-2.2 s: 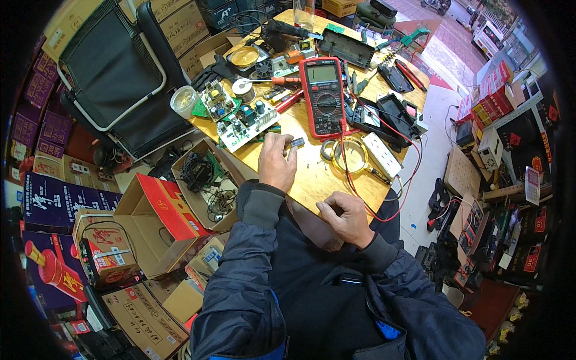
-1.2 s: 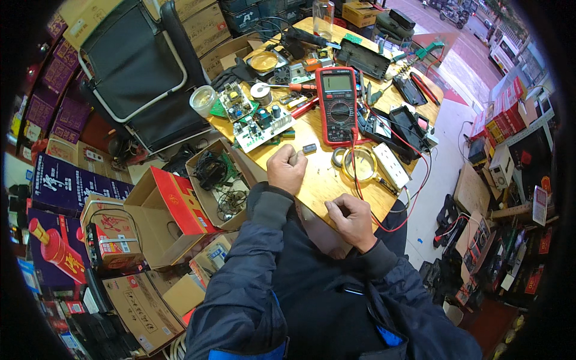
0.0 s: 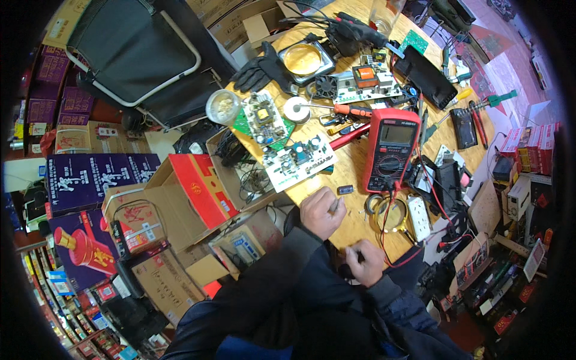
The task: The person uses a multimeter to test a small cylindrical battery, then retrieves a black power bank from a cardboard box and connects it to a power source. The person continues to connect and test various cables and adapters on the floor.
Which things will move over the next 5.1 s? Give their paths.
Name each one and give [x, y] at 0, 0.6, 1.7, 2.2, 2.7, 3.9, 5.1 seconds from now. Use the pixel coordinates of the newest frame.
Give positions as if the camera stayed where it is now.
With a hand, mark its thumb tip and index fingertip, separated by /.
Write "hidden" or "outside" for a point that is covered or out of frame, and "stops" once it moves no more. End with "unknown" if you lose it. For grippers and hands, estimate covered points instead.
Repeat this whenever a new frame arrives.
left hand: [341, 200]/[331, 208] [325, 289]/[318, 281] [363, 305]/[347, 321] outside outside outside [200, 346]/outside
right hand: [347, 250]/[352, 253] [391, 286]/[393, 293] [456, 244]/[464, 252] [439, 248]/[445, 246] [424, 302]/[441, 295] [355, 312]/[368, 311] [261, 257]/[273, 252]

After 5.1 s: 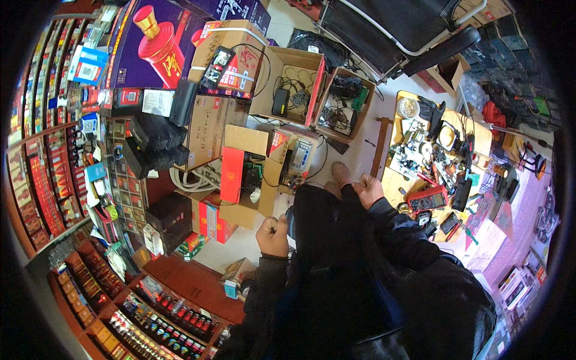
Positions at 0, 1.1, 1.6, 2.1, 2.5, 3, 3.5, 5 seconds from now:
black power adapter with yellow label and cables: [281, 102] [281, 102] [282, 99] [281, 102] [278, 100] [343, 161] hidden hidden
dark gray power adapter with red label: [299, 110] [299, 110] [299, 110] [299, 110] [299, 110] [299, 110] [306, 107] [291, 100]
left hand: [283, 216]/[276, 234] [288, 107]/[284, 110] [286, 110]/[274, 104] [282, 111]/[273, 108] [284, 105]/[275, 102] [333, 179]/[334, 165] [305, 116]/[303, 103] [315, 106]/[309, 102]
right hand: [354, 184]/[365, 188] [325, 199]/[334, 203] [322, 201]/[330, 205] [325, 205]/[335, 209] [323, 200]/[331, 204] [345, 178]/[350, 169] unknown

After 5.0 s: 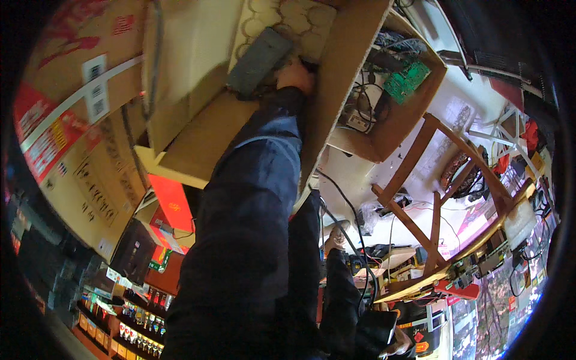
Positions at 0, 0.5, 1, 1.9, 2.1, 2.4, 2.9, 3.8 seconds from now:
black power adapter with yellow label and cables: hidden hidden hidden hidden outside outside [371, 359] [343, 285]
left hand: [310, 72]/[296, 61] [292, 70]/[283, 64] [323, 225]/[311, 197] unknown

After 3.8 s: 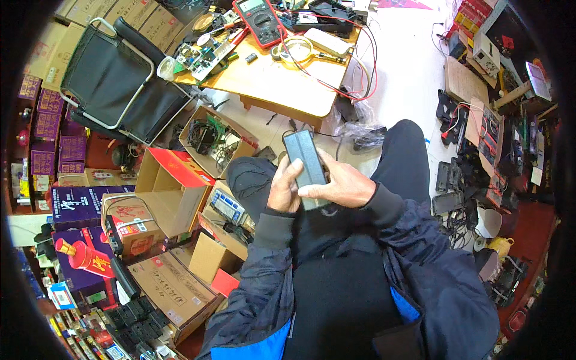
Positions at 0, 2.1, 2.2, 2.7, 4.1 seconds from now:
black power adapter with yellow label and cables: [306, 167] [302, 164] [302, 164] [289, 161] [68, 145]
left hand: [292, 162]/[301, 149] [294, 158]/[296, 144] [295, 157]/[297, 145] [278, 163]/[278, 149] [49, 168]/[52, 143]
right hand: [304, 191]/[308, 155] [311, 174]/[306, 143] [311, 174]/[306, 143] [294, 195]/[298, 155] [512, 134]/[514, 128]

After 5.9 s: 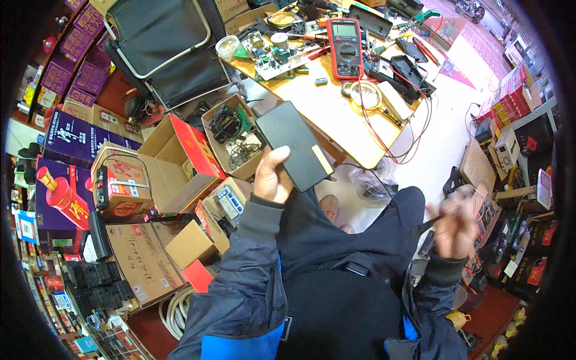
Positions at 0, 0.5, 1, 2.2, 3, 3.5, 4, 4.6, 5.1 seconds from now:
black power adapter with yellow label and cables: [294, 146] [303, 179] [309, 187] [309, 188] [309, 188] [312, 188] [312, 188] [308, 185] [308, 184]
left hand: [284, 150]/[289, 131] [285, 180]/[305, 167] [294, 184]/[313, 178] [293, 183]/[310, 179] [292, 182]/[312, 177] [301, 190]/[313, 174] [299, 192]/[313, 172] [297, 195]/[306, 166] [299, 197]/[306, 168]
right hand: [466, 204]/[458, 185] [436, 144]/[413, 149] [408, 100]/[409, 97] [400, 97]/[400, 95] [399, 96]/[399, 93] [397, 97]/[398, 95] [395, 90]/[401, 100] [391, 99]/[399, 98] [394, 93]/[400, 108]

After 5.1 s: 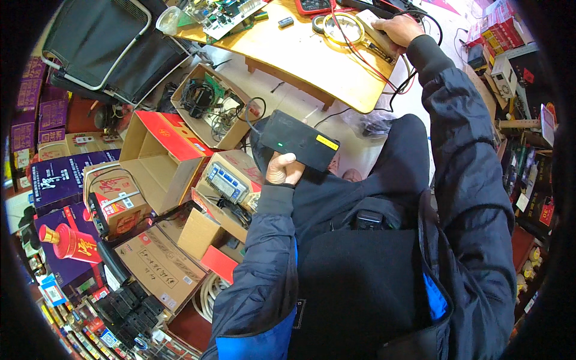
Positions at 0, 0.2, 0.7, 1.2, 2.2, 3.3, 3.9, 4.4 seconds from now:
black power adapter with yellow label and cables: [300, 141] [301, 140] [302, 140] [299, 143] [320, 148] [321, 151] stops
left hand: [293, 159]/[293, 124] [295, 158]/[294, 122] [298, 156]/[296, 125] [283, 146]/[297, 127] [289, 157]/[297, 134] [299, 157]/[298, 136] [300, 158]/[300, 138] [301, 163]/[302, 141]
right hand: [376, 22]/[386, 38] [380, 27]/[374, 29] [377, 29]/[376, 27] [399, 25]/[387, 39] [363, 148]/[347, 142] [362, 155]/[347, 145] stops

